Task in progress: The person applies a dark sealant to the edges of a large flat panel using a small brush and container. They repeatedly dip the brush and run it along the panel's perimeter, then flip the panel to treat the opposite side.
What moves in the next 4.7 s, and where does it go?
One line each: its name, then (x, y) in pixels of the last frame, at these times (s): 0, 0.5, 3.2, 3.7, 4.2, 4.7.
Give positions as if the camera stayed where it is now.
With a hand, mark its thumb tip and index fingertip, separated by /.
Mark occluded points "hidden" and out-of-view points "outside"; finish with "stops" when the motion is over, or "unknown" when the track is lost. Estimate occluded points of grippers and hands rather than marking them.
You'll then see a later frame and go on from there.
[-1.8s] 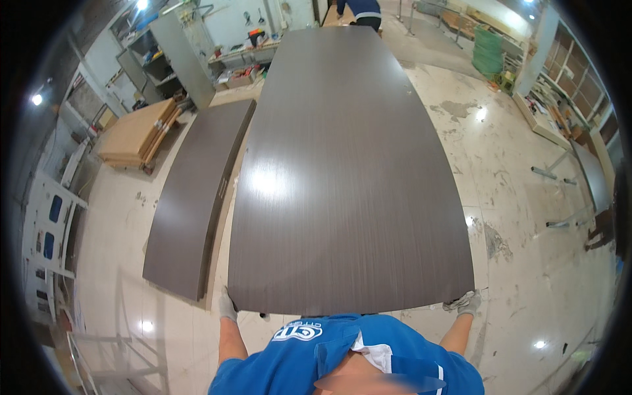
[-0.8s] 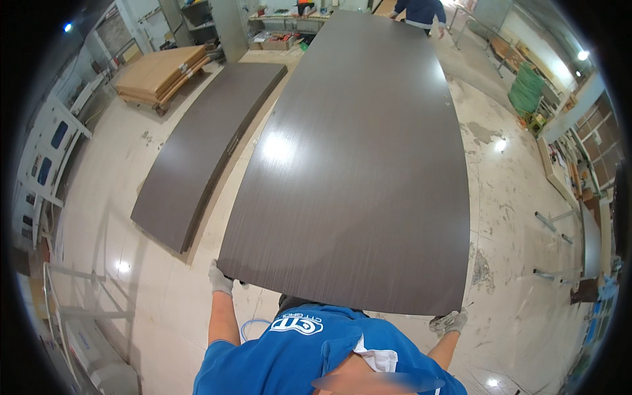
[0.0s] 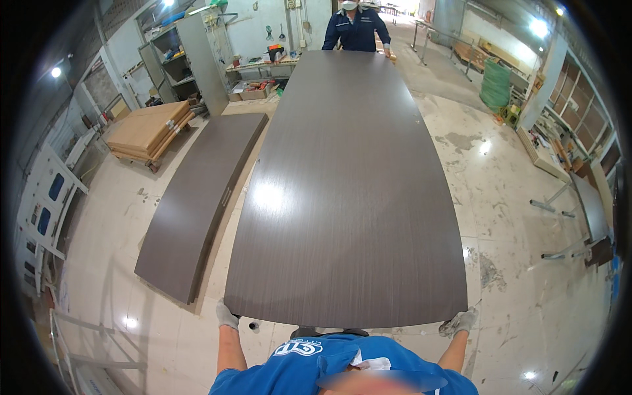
large dark wood-grain panel: (348, 183) (342, 183) (482, 190) (371, 222) (353, 238) (314, 253)
stained rag: (450, 327) (452, 325) hidden (462, 353) (459, 356) hidden
left hand: (221, 296)/(231, 291) (212, 294)/(222, 289) (333, 278)/(353, 285) (212, 274)/(215, 289) (217, 291)/(213, 304) (217, 335)/(206, 334)

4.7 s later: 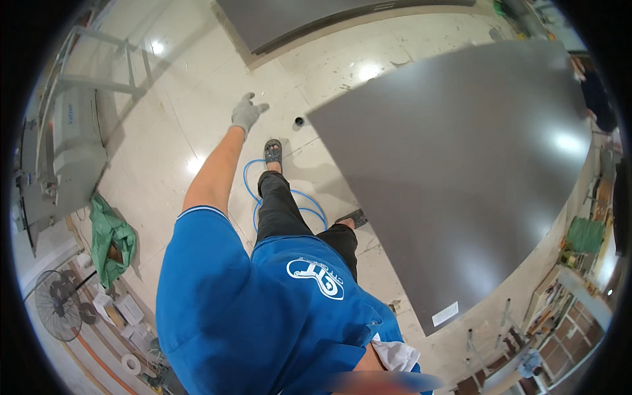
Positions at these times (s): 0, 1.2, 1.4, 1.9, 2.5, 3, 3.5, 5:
small dark sealant container: (298, 122) (314, 132) (312, 131) (258, 134) (204, 86) (263, 74) (394, 191) (420, 167)
stained rag: hidden (323, 205) (321, 202) (298, 168) (343, 129) (442, 278) (452, 291) (424, 335)
small thin brush: hidden hidden hidden hidden hidden hidden (451, 217) (427, 158)
left hand: (269, 104)/(253, 94) (308, 129)/(307, 117) (308, 129)/(306, 117) (260, 131)/(253, 117) (216, 97)/(208, 75) (271, 94)/(275, 55) (392, 222)/(429, 191) (406, 182)/(438, 157)
right hand: (402, 298)/(399, 297) (331, 183)/(332, 188) (329, 182)/(331, 186) (298, 164)/(302, 167) (355, 118)/(361, 118) (439, 262)/(438, 263) (442, 235)/(449, 228) (424, 330)/(425, 328)

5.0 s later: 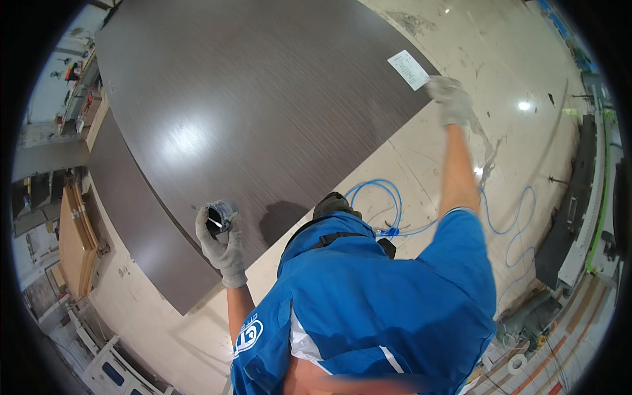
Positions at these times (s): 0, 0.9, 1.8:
stained rag: (439, 89) (303, 134) (435, 76)
right hand: (434, 87)/(433, 85) (323, 123)/(327, 111) (412, 78)/(419, 69)

